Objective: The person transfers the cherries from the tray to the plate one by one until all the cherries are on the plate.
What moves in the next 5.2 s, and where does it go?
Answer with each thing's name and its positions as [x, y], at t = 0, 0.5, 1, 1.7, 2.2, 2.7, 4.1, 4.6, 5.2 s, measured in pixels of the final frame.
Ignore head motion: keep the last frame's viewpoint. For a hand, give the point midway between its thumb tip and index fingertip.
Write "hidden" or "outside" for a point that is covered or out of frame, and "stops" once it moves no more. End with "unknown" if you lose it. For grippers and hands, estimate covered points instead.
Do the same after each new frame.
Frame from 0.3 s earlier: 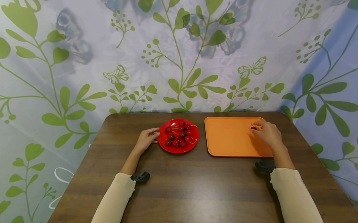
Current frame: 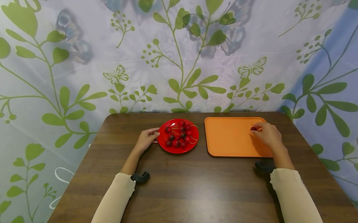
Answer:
red cherry: [254, 129] [254, 130] [253, 131] [254, 131] [251, 128] [242, 126] [203, 132] [186, 130] [176, 128]
right hand: [256, 129] [255, 131] [255, 132] [258, 131] [254, 128] [245, 127] [204, 135] [189, 131] [178, 129]

